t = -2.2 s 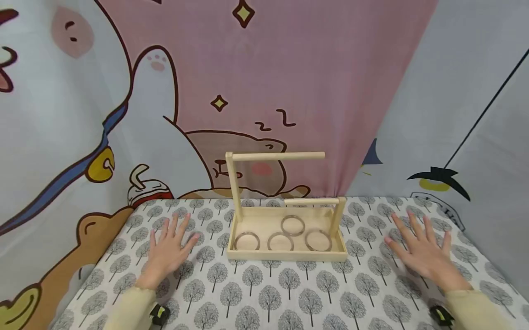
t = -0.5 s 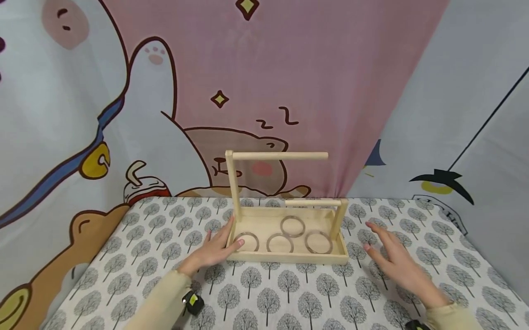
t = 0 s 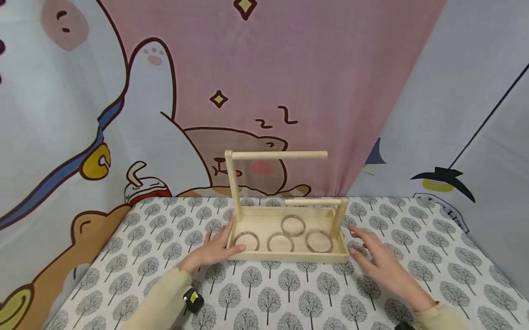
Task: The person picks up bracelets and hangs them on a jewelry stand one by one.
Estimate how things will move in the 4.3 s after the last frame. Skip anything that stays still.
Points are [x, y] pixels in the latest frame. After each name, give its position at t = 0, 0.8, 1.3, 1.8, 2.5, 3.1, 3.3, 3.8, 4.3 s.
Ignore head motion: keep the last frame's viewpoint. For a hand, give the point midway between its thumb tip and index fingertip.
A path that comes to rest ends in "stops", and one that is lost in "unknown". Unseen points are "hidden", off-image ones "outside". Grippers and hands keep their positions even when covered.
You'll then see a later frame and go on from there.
right hand: [354, 239] [312, 243] [293, 235] [286, 232] [291, 239] [284, 237] [280, 237] [274, 238] [270, 237]

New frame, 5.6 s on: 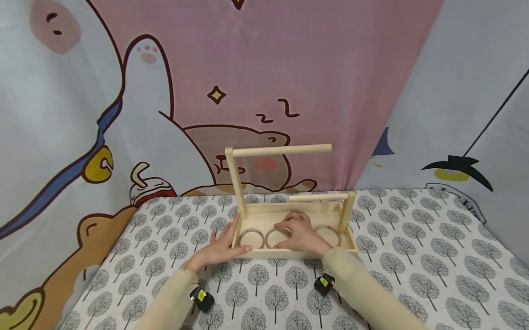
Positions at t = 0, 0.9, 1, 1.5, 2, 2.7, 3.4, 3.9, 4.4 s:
translucent pale pink bangle: [279, 238] [280, 235] [279, 234] [275, 226] [274, 225] [272, 229] [269, 231] [267, 232] [263, 233]
right hand: [280, 238] [283, 234] [282, 233] [276, 221] [276, 217] [275, 221] [271, 231] [270, 232] [263, 232]

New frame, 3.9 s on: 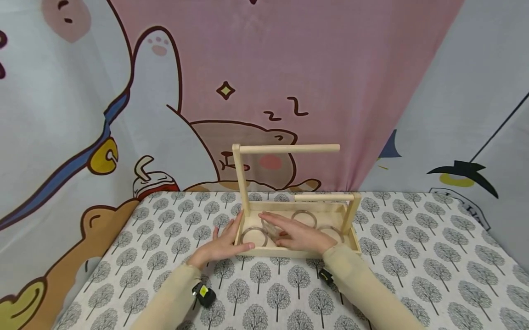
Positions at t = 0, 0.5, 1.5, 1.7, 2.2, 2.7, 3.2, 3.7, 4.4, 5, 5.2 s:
translucent pale pink bangle: [271, 230] [267, 231] [271, 220] [275, 216] [298, 214] [324, 224] [340, 207] [345, 181] [339, 152] [325, 152] [320, 153]
right hand: [274, 230] [267, 231] [269, 219] [273, 215] [295, 214] [318, 226] [338, 207] [346, 181] [341, 151] [327, 152] [321, 154]

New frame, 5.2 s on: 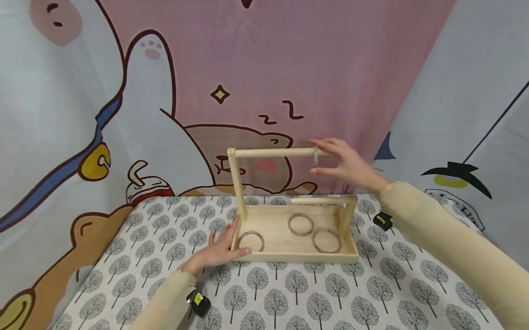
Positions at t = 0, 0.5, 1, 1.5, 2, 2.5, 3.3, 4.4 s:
translucent pale pink bangle: [316, 156] [301, 157] [282, 159] [264, 160] stops
right hand: [317, 157] [302, 157] [282, 160] [265, 160] [273, 163] [275, 188] [277, 228] [304, 225]

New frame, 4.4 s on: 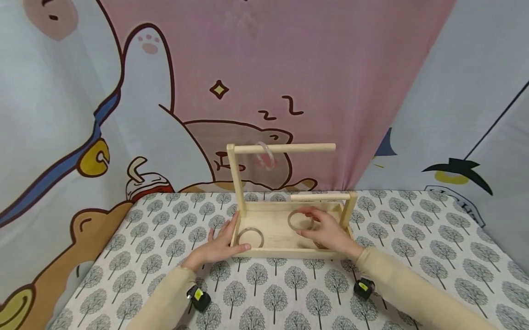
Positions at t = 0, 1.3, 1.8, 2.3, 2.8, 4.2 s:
translucent pale pink bangle: [301, 220] [289, 232] [287, 234] [286, 235] [284, 233] [290, 230]
right hand: [303, 221] [294, 231] [288, 232] [287, 231] [284, 231] [292, 229]

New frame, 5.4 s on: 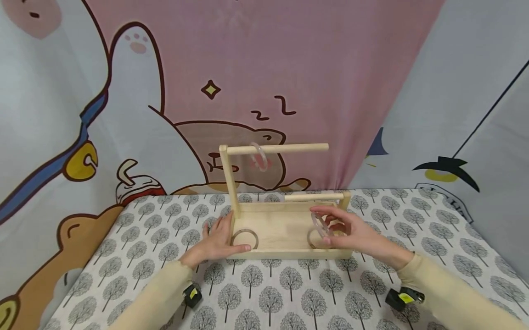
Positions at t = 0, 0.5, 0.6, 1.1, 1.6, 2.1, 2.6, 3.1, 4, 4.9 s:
translucent pale pink bangle: [320, 226] [341, 217] [343, 215] [351, 208] [358, 194] [354, 179] [341, 159] [325, 150] [305, 153] [289, 154]
right hand: [324, 225] [346, 215] [349, 213] [357, 206] [364, 192] [359, 175] [345, 159] [329, 148] [310, 151] [292, 153]

